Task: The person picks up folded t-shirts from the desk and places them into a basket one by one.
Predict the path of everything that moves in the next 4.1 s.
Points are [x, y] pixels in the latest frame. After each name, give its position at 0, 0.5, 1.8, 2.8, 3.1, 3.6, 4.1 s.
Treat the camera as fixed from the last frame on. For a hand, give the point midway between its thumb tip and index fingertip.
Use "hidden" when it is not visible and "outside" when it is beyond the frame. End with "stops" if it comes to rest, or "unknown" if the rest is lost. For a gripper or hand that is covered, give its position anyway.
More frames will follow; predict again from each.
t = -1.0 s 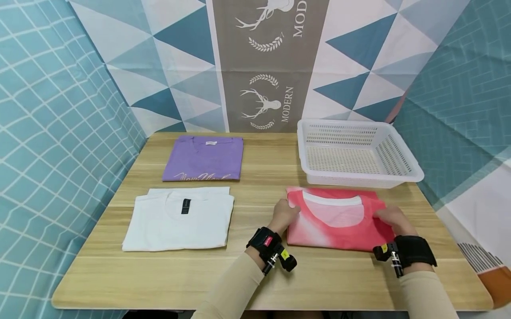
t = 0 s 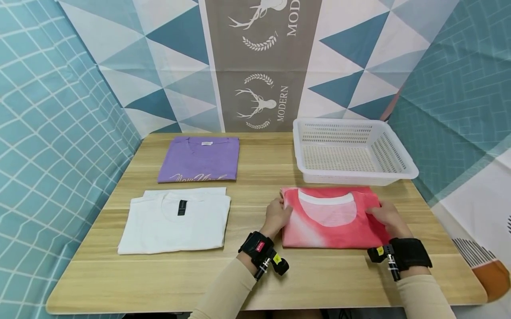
pink and white folded t-shirt: [334, 219] [336, 218] [351, 211] [361, 180] [364, 170] [362, 152] [366, 138]
left hand: [286, 207] [290, 204] [304, 193] [308, 165] [311, 155] [315, 139] [317, 127]
right hand: [369, 209] [372, 207] [389, 196] [408, 166] [413, 155] [412, 137] [415, 124]

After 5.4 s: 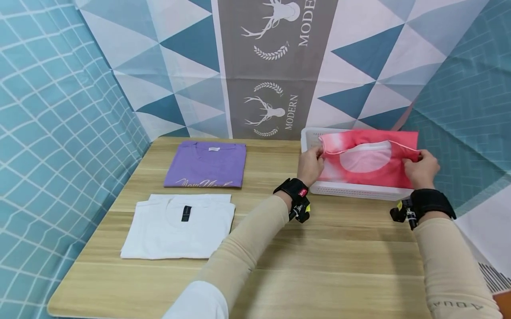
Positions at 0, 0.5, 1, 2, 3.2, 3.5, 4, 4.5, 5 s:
pink and white folded t-shirt: [368, 160] [367, 163] [364, 165] [361, 167] [355, 169] [353, 169] stops
left hand: [321, 154] [323, 159] [323, 164] [326, 165] [327, 164] [326, 163] [318, 161] [298, 163] [244, 167]
right hand: [410, 155] [409, 160] [406, 164] [392, 172] [393, 172] [390, 171] [373, 163] [327, 159] [282, 171]

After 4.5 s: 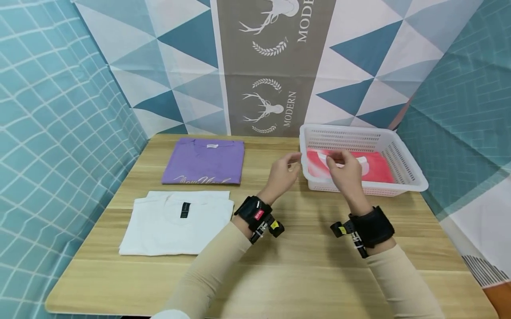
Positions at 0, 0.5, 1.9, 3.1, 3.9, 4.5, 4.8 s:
white folded t-shirt: [178, 223] [178, 223] [181, 224] [219, 229] [223, 228] [236, 231] [254, 233]
left hand: [297, 160] [243, 164] [126, 219] [167, 225] [173, 214] [190, 213] [207, 213]
right hand: [326, 155] [282, 167] [218, 221] [258, 227] [260, 212] [275, 215] [291, 217]

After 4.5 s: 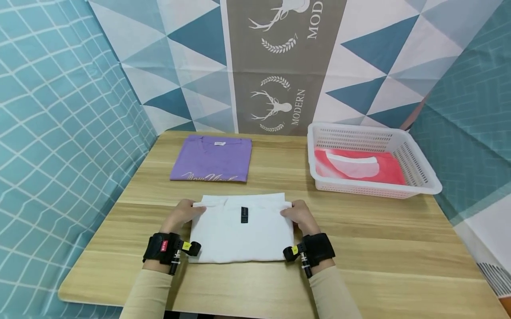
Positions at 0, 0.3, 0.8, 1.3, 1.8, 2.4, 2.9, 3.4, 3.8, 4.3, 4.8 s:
white folded t-shirt: [242, 229] [259, 231] [280, 233] [281, 234] [281, 227] [285, 224] [287, 219] [293, 213] [297, 207] [304, 201] [313, 195]
left hand: [196, 210] [213, 211] [235, 212] [234, 209] [235, 205] [237, 205] [238, 200] [243, 193] [247, 189] [253, 183] [260, 176]
right hand: [281, 215] [298, 217] [314, 220] [314, 217] [321, 212] [323, 211] [328, 208] [335, 204] [341, 196] [350, 190] [362, 185]

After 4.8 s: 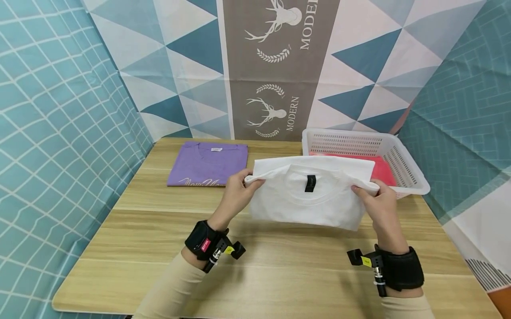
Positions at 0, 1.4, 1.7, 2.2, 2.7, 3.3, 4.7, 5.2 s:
white folded t-shirt: [310, 194] [347, 169] [354, 163] [369, 152] [376, 142] [378, 146] [368, 166] [366, 167]
left hand: [258, 178] [292, 149] [301, 144] [318, 132] [328, 123] [334, 127] [329, 155] [325, 160]
right hand: [355, 185] [397, 160] [403, 154] [418, 141] [427, 126] [428, 132] [410, 160] [407, 164]

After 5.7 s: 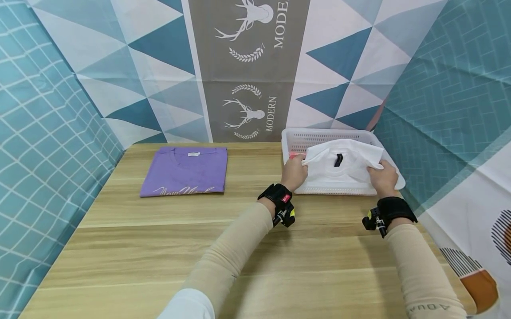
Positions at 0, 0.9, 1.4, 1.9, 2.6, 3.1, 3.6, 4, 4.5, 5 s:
left hand: [303, 162] [301, 161] [304, 180] [304, 180] [300, 168] [264, 172] [205, 182] [158, 193] [140, 196] [136, 196]
right hand: [373, 166] [374, 168] [368, 181] [376, 177] [355, 170] [294, 169] [242, 186] [218, 198] [211, 190] [212, 192]

